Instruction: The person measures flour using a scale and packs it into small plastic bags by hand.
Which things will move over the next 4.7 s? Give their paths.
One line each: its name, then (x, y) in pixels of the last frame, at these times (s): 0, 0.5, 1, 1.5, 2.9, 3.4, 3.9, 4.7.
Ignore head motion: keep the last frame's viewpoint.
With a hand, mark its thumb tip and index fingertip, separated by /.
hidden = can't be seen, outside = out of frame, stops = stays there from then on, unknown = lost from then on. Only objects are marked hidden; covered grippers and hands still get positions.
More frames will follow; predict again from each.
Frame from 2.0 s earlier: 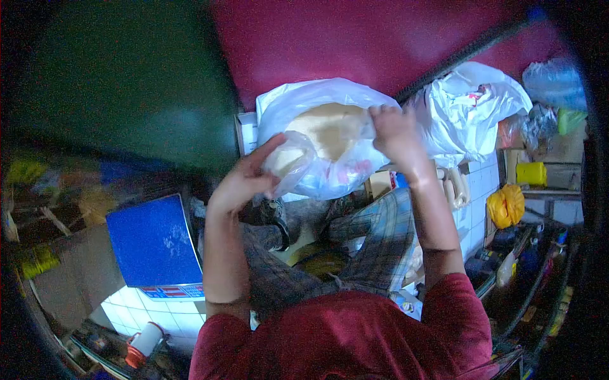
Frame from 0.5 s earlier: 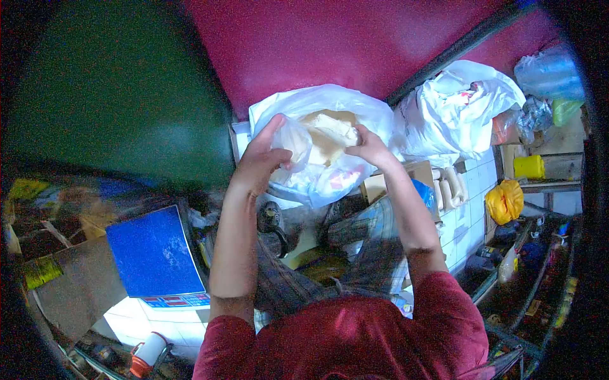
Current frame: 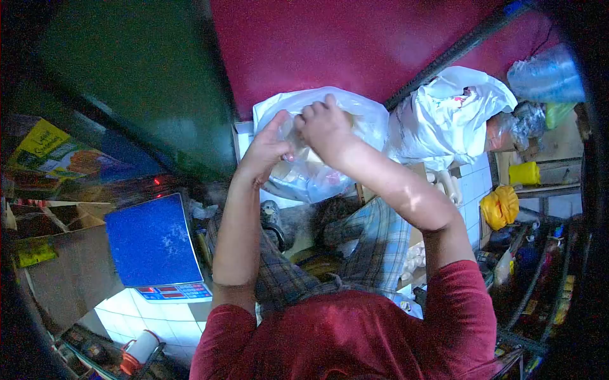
small clear plastic bag of flour: (288, 147) (285, 144) (289, 139) (293, 138) (289, 145) (293, 141) (299, 139) (290, 155)
clear cut-bottle scoop with yellow cap: (300, 132) (342, 130) (312, 133) (310, 129) (327, 135) (325, 132) (322, 129) (304, 131)
left hand: (291, 149)/(285, 114) (279, 160)/(277, 129) (277, 159)/(277, 125) (286, 156)/(285, 121) (279, 165)/(278, 130) (282, 160)/(280, 124) (294, 154)/(291, 117) (287, 154)/(280, 119)
right hand: (314, 134)/(305, 119) (358, 129)/(359, 121) (311, 128)/(313, 114) (311, 138)/(314, 123) (334, 142)/(337, 130) (289, 146)/(296, 135) (329, 145)/(333, 129) (325, 127)/(320, 113)

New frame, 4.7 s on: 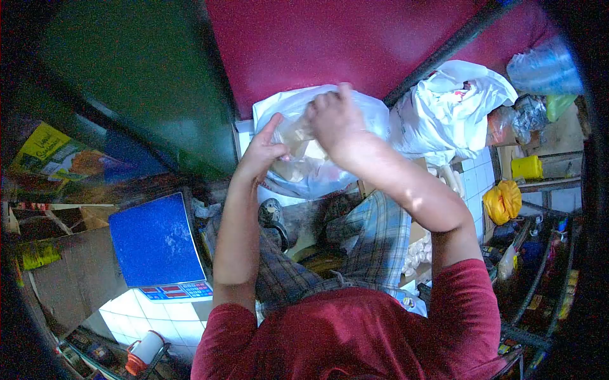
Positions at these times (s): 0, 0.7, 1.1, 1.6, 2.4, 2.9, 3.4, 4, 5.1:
small clear plastic bag of flour: (289, 152) (287, 159) (291, 155) (297, 145) (292, 150) (295, 152) (298, 146) (296, 157) (305, 143)
clear cut-bottle scoop with yellow cap: (303, 128) (307, 140) (317, 135) (332, 127) (326, 122) (318, 125) (314, 127) (302, 137) (327, 129)
left hand: (286, 151)/(280, 117) (284, 156)/(279, 124) (288, 153)/(282, 118) (294, 153)/(287, 116) (287, 156)/(280, 120) (288, 156)/(285, 121) (293, 151)/(291, 116) (296, 152)/(288, 117) (296, 158)/(292, 122)
right hand: (324, 124)/(318, 110) (310, 140)/(313, 134) (283, 134)/(290, 133) (342, 145)/(343, 128) (343, 119)/(339, 105) (318, 130)/(320, 121) (315, 135)/(320, 119) (314, 134)/(307, 122) (326, 109)/(330, 109)

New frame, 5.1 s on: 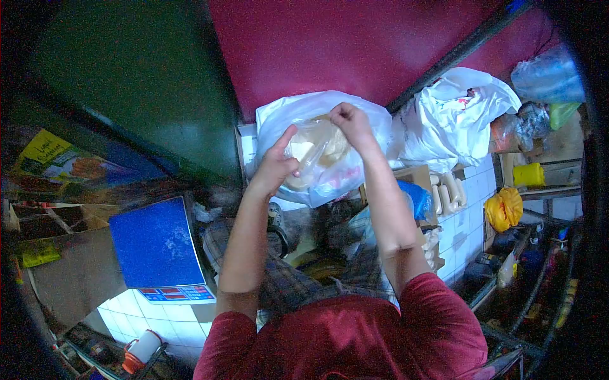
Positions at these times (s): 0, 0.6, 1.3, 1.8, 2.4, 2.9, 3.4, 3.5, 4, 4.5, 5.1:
small clear plastic bag of flour: (307, 149) (288, 151) (201, 238) (131, 257) (141, 260) (144, 263) stops
clear cut-bottle scoop with yellow cap: (336, 142) (336, 142) (336, 142) (336, 142) (336, 142) (336, 142) (336, 142) (327, 130) (318, 133) (309, 142) (307, 136)
left hand: (298, 166)/(294, 129) (270, 160)/(260, 122) (132, 322)/(85, 253) (120, 301)/(91, 284) (144, 304)/(112, 294) (128, 310)/(105, 301) (137, 290)/(122, 274) (134, 291)/(117, 276) (133, 293)/(135, 289) (138, 292)/(125, 278) (141, 295)/(135, 284)
right hand: (329, 116)/(333, 116) (311, 142)/(307, 141) (367, 174)/(360, 148) (388, 182)/(382, 171) (370, 183)/(364, 175) (374, 181)/(368, 174) (344, 139)/(337, 129) (337, 130)/(329, 124) (324, 130)/(320, 122) (314, 149)/(315, 135) (312, 150)/(317, 133)

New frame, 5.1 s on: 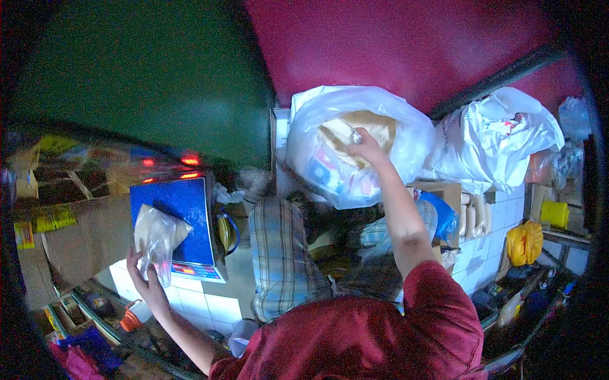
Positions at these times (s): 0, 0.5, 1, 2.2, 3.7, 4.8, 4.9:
small clear plastic bag of flour: (159, 237) (158, 231) (152, 236) (135, 258) (147, 237) (133, 264) (133, 265)
clear cut-bottle scoop with yellow cap: (343, 132) (364, 141) (220, 200) (148, 190) (353, 134) (128, 229) (128, 229)
left hand: (149, 270)/(144, 259) (154, 261)/(149, 249) (134, 263)/(123, 242) (119, 274)/(100, 245) (119, 268)/(106, 248) (125, 278)/(104, 252) (124, 279)/(104, 254)
right hand: (346, 148)/(354, 131) (367, 172)/(373, 146) (229, 251)/(220, 205) (160, 226)/(138, 187) (364, 154)/(371, 132) (126, 237)/(111, 222) (126, 234)/(110, 220)

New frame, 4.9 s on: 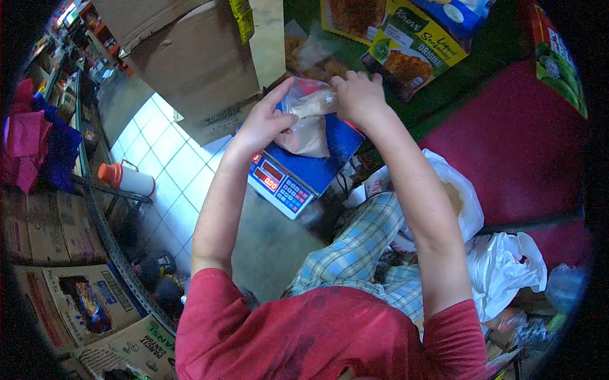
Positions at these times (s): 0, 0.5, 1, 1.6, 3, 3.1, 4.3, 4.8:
clear cut-bottle scoop with yellow cap: (315, 103) (324, 104) (323, 102) (323, 102) (322, 103) (323, 102) (366, 110) (417, 148)
left hand: (294, 120)/(291, 87) (277, 93)/(266, 72) (283, 96)/(275, 78) (269, 94)/(263, 78) (261, 95)/(257, 80) (260, 96)/(254, 82) (259, 96)/(253, 82) (262, 98)/(258, 84)
right hand: (344, 104)/(337, 83) (351, 114)/(348, 89) (353, 102)/(343, 82) (353, 96)/(340, 79) (350, 93)/(338, 80) (350, 91)/(338, 80) (380, 135)/(382, 104) (421, 172)/(430, 145)

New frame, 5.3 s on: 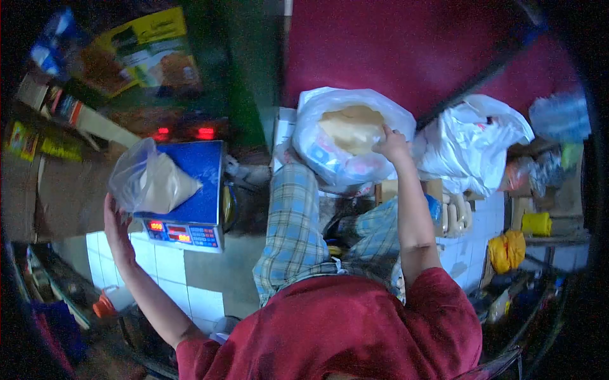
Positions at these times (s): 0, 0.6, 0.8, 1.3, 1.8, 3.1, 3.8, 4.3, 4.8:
small clear plastic bag of flour: (154, 180) (154, 180) (155, 180) (143, 186) (144, 191) (156, 187) (154, 188) (135, 188) (134, 189)
clear cut-bottle scoop with yellow cap: (366, 136) (346, 144) stops
left hand: (107, 207)/(109, 193) (98, 181)/(102, 173) (126, 175)/(121, 171) (95, 187)/(101, 176) (101, 200)/(105, 192) (91, 205)/(98, 191) (132, 191)/(130, 179) (113, 202)/(116, 197) (110, 204)/(108, 193)
right hand: (377, 150)/(390, 124) (182, 147)/(193, 128) (138, 166)/(148, 156) (133, 142)/(134, 143) (133, 165)/(130, 164) (186, 180)/(183, 124) (151, 161)/(150, 150) (128, 148)/(131, 148) (175, 159)/(169, 133)

